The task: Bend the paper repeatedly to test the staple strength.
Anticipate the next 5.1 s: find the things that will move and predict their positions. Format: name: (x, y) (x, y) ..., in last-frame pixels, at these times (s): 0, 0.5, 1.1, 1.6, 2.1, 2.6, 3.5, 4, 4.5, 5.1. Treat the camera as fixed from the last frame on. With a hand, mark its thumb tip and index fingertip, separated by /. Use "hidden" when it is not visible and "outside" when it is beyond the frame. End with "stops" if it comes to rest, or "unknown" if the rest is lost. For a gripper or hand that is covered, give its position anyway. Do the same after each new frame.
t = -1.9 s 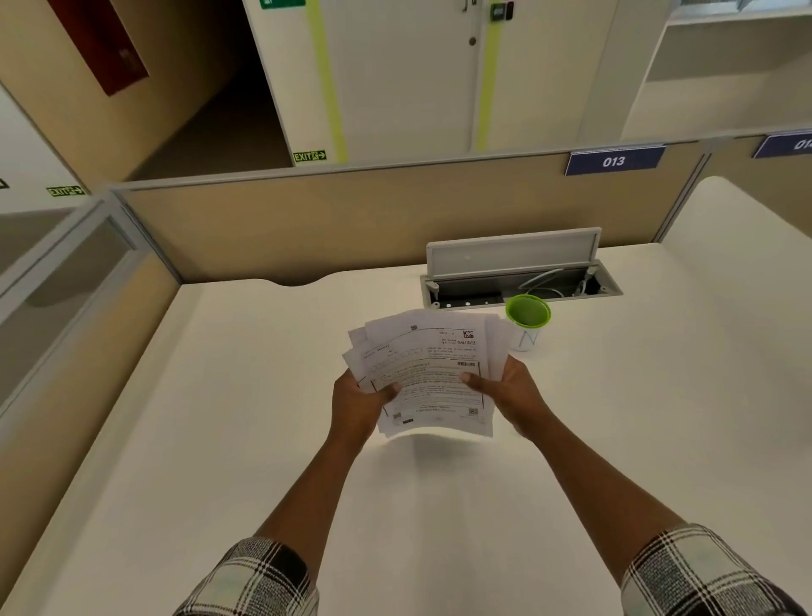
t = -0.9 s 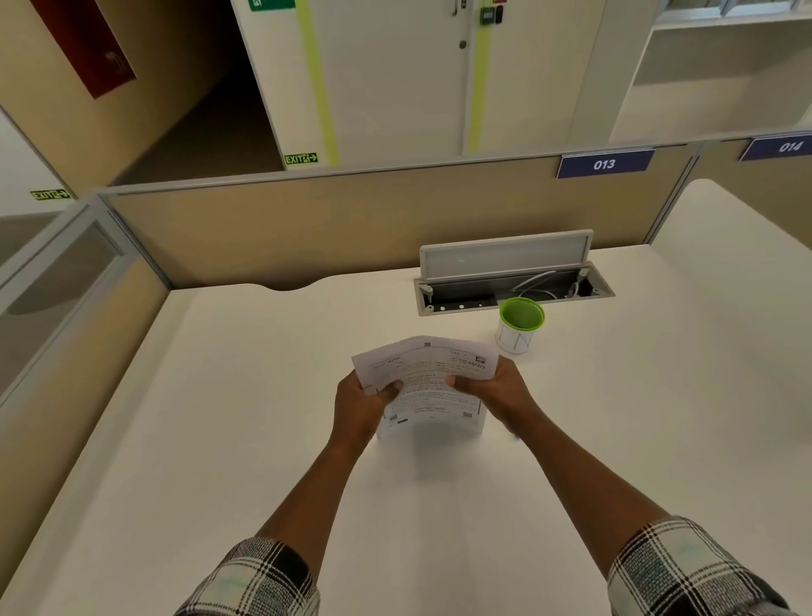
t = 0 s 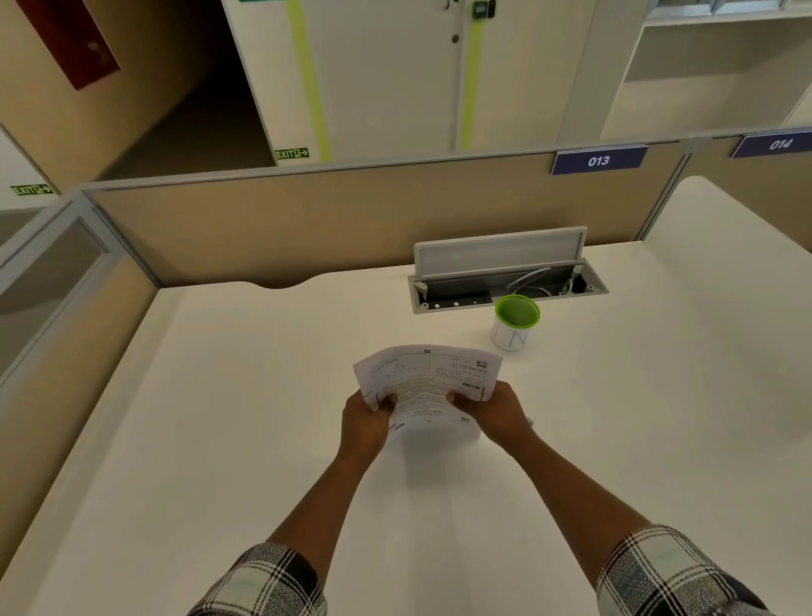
stack of printed paper: (426, 387) (436, 402) (432, 395) (436, 380) (432, 381) (433, 385) (407, 363) (432, 404) (426, 376) (430, 379)
left hand: (392, 396)/(394, 382) (369, 350)/(378, 356) (404, 387)/(402, 371) (401, 386)/(398, 370) (395, 387)/(395, 379) (402, 396)/(397, 383) (404, 400)/(387, 382) (379, 401)/(375, 389) stops
right hand: (449, 396)/(453, 380) (456, 399)/(458, 385) (456, 398)/(454, 381) (459, 385)/(460, 367) (459, 379)/(459, 366) (457, 385)/(459, 370) (457, 390)/(459, 373) (477, 392)/(477, 381) (465, 394)/(464, 377) (470, 387)/(469, 377)

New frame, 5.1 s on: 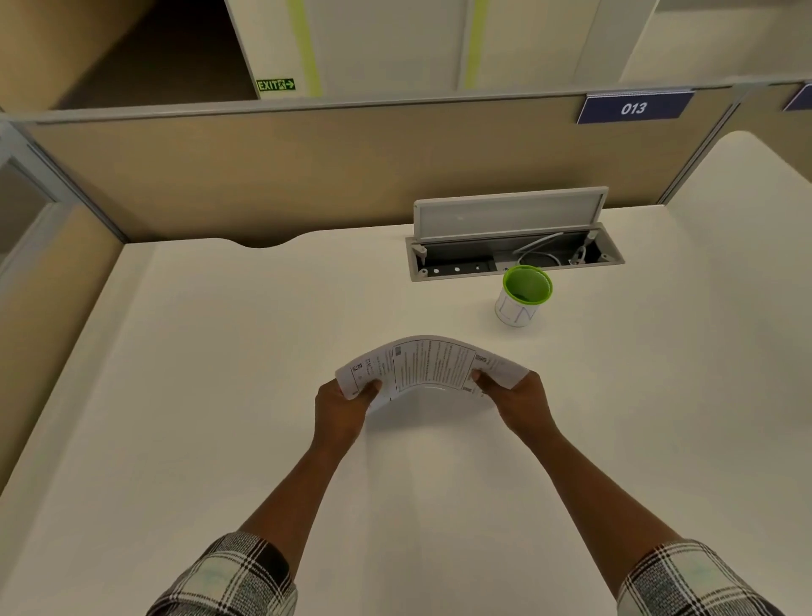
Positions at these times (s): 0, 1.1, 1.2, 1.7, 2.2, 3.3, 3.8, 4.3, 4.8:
stack of printed paper: (430, 363) (432, 363) (432, 362) (432, 358) (421, 368) (444, 352) (438, 349) (441, 345) (440, 364)
left hand: (378, 384)/(372, 368) (380, 379)/(374, 367) (380, 377)/(374, 366) (380, 377)/(373, 364) (367, 368)/(366, 360) (397, 365)/(378, 331) (390, 353)/(394, 341) stops
right hand: (474, 374)/(474, 363) (479, 372)/(478, 363) (479, 370)/(478, 361) (479, 366)/(478, 356) (485, 357)/(497, 333) (485, 332)/(479, 321) (478, 346)/(479, 332) (483, 350)/(482, 333) (483, 355)/(480, 347)

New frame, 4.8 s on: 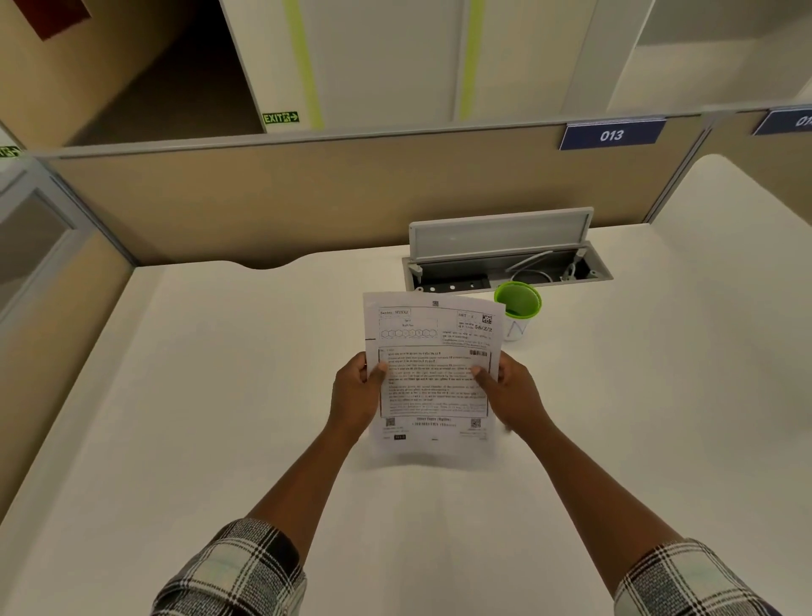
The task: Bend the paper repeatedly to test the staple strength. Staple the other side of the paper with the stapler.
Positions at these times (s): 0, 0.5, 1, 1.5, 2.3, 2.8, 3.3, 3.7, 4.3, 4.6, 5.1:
stack of printed paper: (433, 375) (426, 400) (431, 409) (428, 419) (406, 438) (403, 441) (401, 444) (402, 446) (400, 450) (400, 452) (404, 457)
small blue and silver stapler: (510, 415) (510, 415) (510, 415) (510, 415) (510, 415) (500, 397) (493, 381) (492, 392) (518, 393) (505, 394) (476, 380)
left hand: (382, 361)/(387, 356) (376, 368)/(389, 370) (386, 367)/(397, 378) (388, 372)/(399, 381) (407, 379)/(395, 395) (404, 386)/(394, 401) (404, 387)/(395, 404) (406, 389)/(393, 405) stops
right hand: (474, 366)/(470, 359) (479, 345)/(502, 322) (425, 327)/(420, 297) (430, 326)/(428, 329) (480, 367)/(473, 366) (504, 414)/(519, 403) (489, 391)/(496, 369) (497, 375)/(497, 368) (508, 362)/(502, 368) (509, 368)/(487, 378) (463, 391)/(465, 376)

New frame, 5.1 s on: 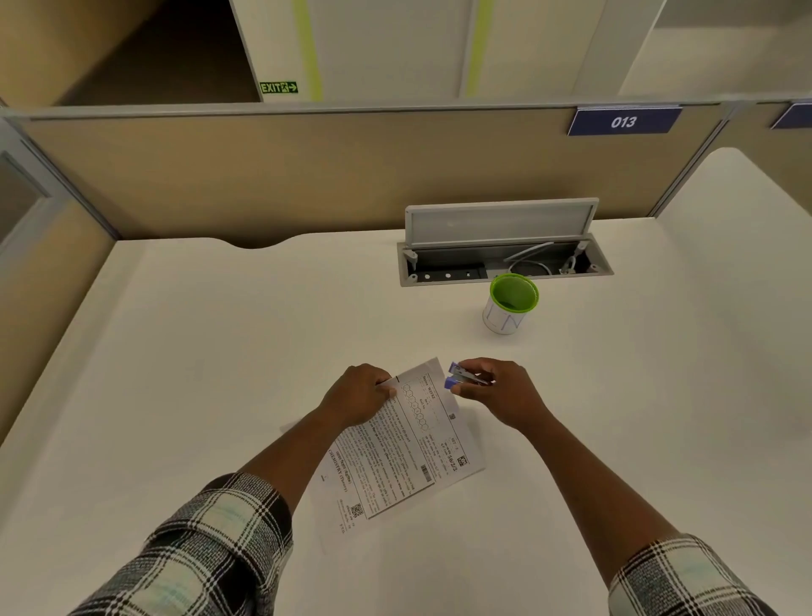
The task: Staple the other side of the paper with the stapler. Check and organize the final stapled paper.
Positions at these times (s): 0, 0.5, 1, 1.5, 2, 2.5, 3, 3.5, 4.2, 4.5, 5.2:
stack of printed paper: (388, 452) (390, 452) (391, 451) (392, 450) (392, 451) (391, 450) (388, 451) (383, 454) (384, 452) (383, 448) (386, 425)
small blue and silver stapler: (466, 377) (455, 378) (449, 377) (447, 374) (447, 375) (447, 375) (451, 371) (453, 378) (453, 377) (461, 369) (482, 383)
left hand: (393, 387)/(378, 404) (397, 388)/(382, 407) (399, 387)/(385, 406) (399, 386)/(382, 405) (399, 387)/(385, 406) (399, 387)/(382, 405) (398, 388)/(379, 405) (397, 389)/(386, 409) (399, 390)/(391, 407) (392, 386)/(376, 403) (361, 375)/(366, 383)
right hand: (452, 387)/(455, 371) (441, 383)/(447, 368) (440, 382)/(446, 384) (440, 377)/(448, 379) (441, 376)/(453, 380) (442, 374)/(446, 378) (446, 374)/(443, 370) (446, 381)/(446, 379) (447, 379)/(450, 380) (453, 377)/(453, 367) (473, 382)/(491, 383)

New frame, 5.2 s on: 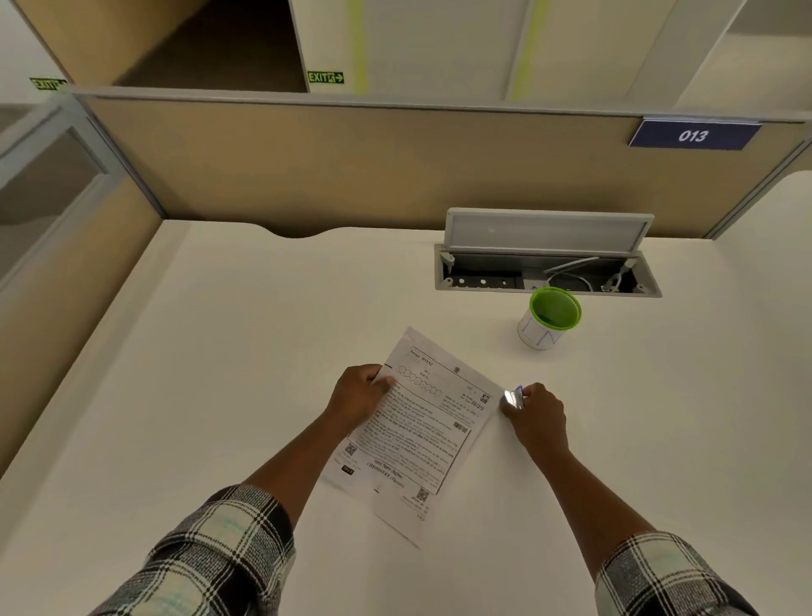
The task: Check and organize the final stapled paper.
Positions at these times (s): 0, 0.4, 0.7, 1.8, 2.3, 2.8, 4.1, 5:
stack of printed paper: (412, 432) (424, 420) (429, 418) (421, 425) (440, 431) (427, 426) (435, 396) (440, 368)
left hand: (392, 378)/(395, 386) (385, 372)/(395, 372) (382, 375)/(395, 373) (384, 372)/(407, 368) (396, 377)/(413, 365) (393, 371)/(417, 369) (370, 358)/(385, 363) (375, 335)/(386, 337)
right hand: (504, 397)/(523, 400) (520, 376)/(486, 392) (487, 390)/(490, 390) (447, 440)/(435, 427) (501, 391)/(479, 389) (468, 403)/(465, 396) (479, 380)/(480, 373) (483, 367)/(485, 354)

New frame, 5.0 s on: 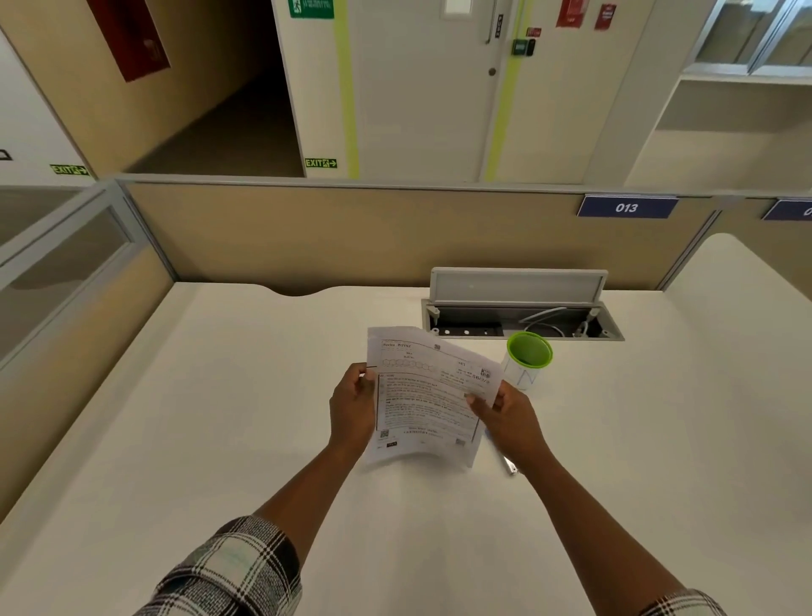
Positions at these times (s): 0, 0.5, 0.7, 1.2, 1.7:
stack of printed paper: (429, 398) (432, 402) (431, 403) (398, 382) (363, 340)
left hand: (371, 371)/(381, 373) (380, 420)/(388, 407) (378, 416)/(383, 415) (348, 398)/(355, 403) (319, 347)/(320, 347)
right hand: (466, 395)/(467, 383) (472, 427)/(465, 411) (471, 424)/(464, 411) (441, 393)/(442, 396) (405, 343)/(403, 350)

